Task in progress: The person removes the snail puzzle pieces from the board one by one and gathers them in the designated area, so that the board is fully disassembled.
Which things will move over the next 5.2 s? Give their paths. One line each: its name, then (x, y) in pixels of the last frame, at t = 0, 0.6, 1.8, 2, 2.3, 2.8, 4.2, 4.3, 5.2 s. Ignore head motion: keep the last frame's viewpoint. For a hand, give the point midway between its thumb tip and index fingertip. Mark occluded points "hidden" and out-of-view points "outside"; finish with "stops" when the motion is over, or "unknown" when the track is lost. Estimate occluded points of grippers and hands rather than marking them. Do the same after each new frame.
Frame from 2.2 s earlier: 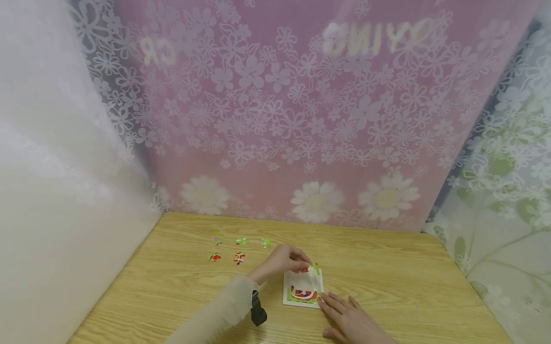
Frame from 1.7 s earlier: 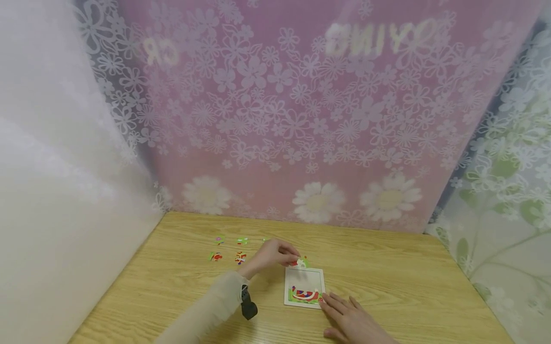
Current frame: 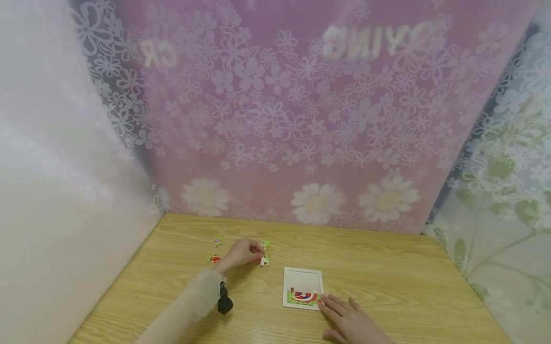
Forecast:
green corner puzzle piece with red tip: (291, 295) (291, 295) (291, 295) (291, 295) (291, 295) (291, 295) (291, 298) (291, 298) (285, 279)
left hand: (270, 255) (271, 258) (280, 252) (287, 262) (295, 274) (299, 281) (298, 289) (298, 289) (290, 271)
right hand: (326, 316) (326, 316) (320, 313) (314, 314) (310, 315) stops

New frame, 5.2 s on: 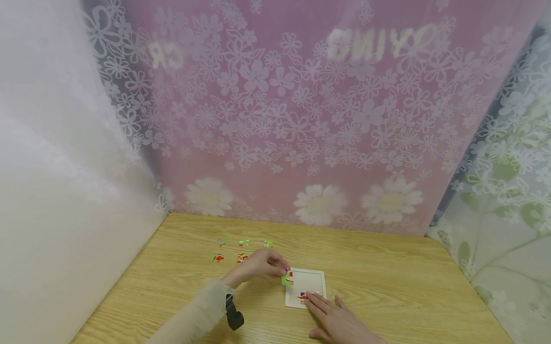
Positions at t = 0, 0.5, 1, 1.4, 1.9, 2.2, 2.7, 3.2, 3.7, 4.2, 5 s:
green corner puzzle piece with red tip: (288, 279) (269, 278) (246, 278) (228, 279) (207, 279) stops
left hand: (293, 271) (275, 270) (253, 269) (235, 269) (217, 271) (214, 272) (216, 275) (218, 261) (231, 250) (256, 251) (300, 273)
right hand: (311, 314) (311, 314) (311, 314) (311, 313) (311, 314) (311, 314) (311, 314) (311, 314) (313, 314) (318, 313) (323, 314)

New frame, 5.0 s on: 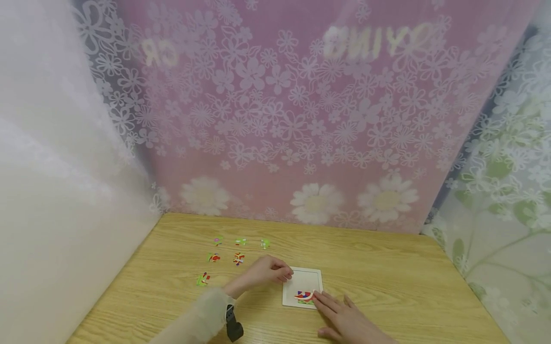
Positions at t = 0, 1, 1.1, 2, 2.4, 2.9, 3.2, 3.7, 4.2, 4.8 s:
red and white striped puzzle piece: (303, 296) (304, 297) (304, 296) (304, 296) (305, 291) (304, 283) (297, 281) (283, 279) (265, 274) (245, 272)
left hand: (297, 272) (308, 287) (308, 287) (306, 292) (309, 287) (307, 278) (302, 275) (287, 274) (269, 270) (250, 266)

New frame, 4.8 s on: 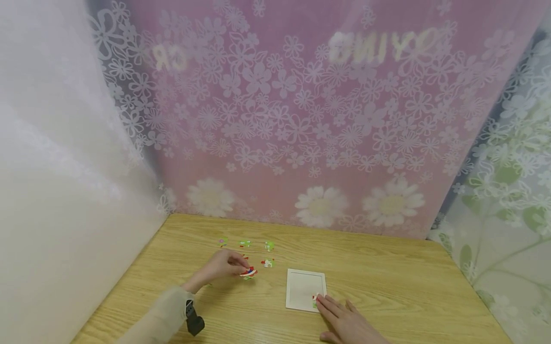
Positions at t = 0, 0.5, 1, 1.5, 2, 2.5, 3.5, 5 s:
red and white striped puzzle piece: (249, 273) (238, 279) stops
left hand: (254, 268) (244, 274) (245, 278) (243, 281) (247, 263) (261, 257) (311, 274) (327, 289)

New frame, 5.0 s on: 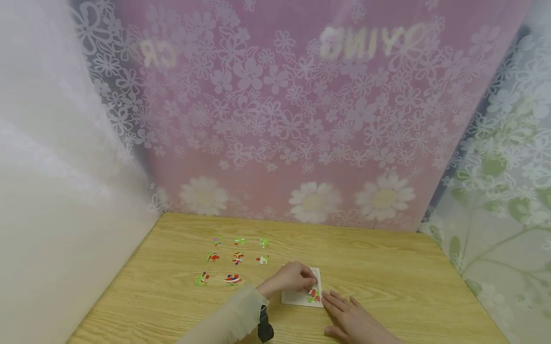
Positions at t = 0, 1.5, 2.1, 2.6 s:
green, red and orange corner puzzle piece: (313, 295) (293, 276) (270, 268) (259, 278)
left hand: (322, 283) (299, 268) (277, 259) (269, 270)

